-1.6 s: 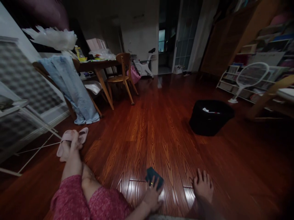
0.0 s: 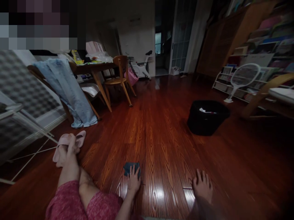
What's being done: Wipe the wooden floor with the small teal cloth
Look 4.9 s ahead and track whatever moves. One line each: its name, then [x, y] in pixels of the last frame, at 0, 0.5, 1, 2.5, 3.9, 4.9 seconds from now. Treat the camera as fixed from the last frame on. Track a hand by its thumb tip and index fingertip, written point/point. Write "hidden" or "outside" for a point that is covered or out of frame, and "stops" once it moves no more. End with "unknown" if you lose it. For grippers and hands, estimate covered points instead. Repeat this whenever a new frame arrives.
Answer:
small teal cloth: [132, 170] [170, 191] [128, 171] [161, 182] [159, 178] [163, 182]
left hand: [139, 179]/[140, 168] outside/[179, 206] [137, 178]/[136, 166] [171, 210]/[170, 188] [164, 194]/[167, 184] [166, 200]/[166, 181]

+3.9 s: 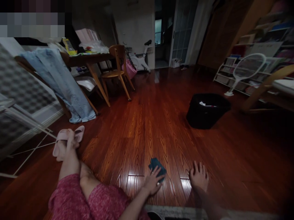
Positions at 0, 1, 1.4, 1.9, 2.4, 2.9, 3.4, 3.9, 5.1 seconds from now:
small teal cloth: [157, 169] [161, 173] [160, 172] [180, 171] [176, 177] [187, 177] [168, 176] [197, 180] [209, 182]
left hand: [162, 184]/[165, 175] [164, 190]/[164, 173] [146, 180]/[144, 165] [146, 189]/[145, 173] [145, 192]/[145, 176] [146, 193]/[146, 177] stops
right hand: [192, 169]/[195, 162] [193, 169]/[196, 162] [165, 168]/[163, 159] [178, 175]/[175, 166] [170, 180]/[171, 170] [186, 182]/[183, 173] [163, 180]/[163, 170] [194, 183]/[191, 173] [202, 183]/[204, 175]

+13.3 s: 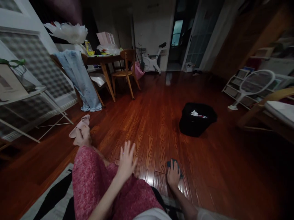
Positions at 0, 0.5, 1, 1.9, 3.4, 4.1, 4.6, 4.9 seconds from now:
small teal cloth: [174, 168] [200, 175] [170, 177] [168, 173] [211, 179] [198, 176] [199, 181] [169, 177]
left hand: [135, 155]/[135, 143] [148, 174]/[147, 162] [150, 176]/[148, 163] [148, 176]/[147, 164] [149, 178]/[148, 167] stops
right hand: [170, 168]/[172, 161] [196, 177]/[199, 169] [169, 183]/[164, 173] [169, 180]/[165, 170] [205, 176]/[213, 172] [198, 181]/[196, 171] [193, 179]/[199, 173] [167, 185]/[165, 172]

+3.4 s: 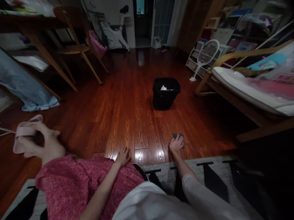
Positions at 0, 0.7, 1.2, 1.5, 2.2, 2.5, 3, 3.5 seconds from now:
small teal cloth: [178, 139] [169, 140] [170, 144] [148, 150] [161, 145] [141, 150] [186, 147] [150, 140]
right hand: [174, 138]/[179, 133] [169, 144]/[168, 137] [166, 144]/[170, 138] [147, 156]/[144, 147] [157, 148]/[160, 140] [140, 156]/[136, 149] [182, 148]/[186, 142] [147, 143]/[149, 136]

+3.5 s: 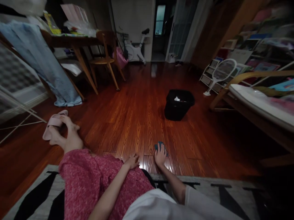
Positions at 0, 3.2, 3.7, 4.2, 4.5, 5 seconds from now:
small teal cloth: [160, 149] [174, 151] [173, 152] [156, 150] [176, 154] [157, 145]
right hand: [157, 151]/[158, 144] [170, 154]/[174, 148] [169, 152]/[172, 146] [155, 155]/[153, 146] [176, 159]/[172, 151] [155, 149]/[154, 142]

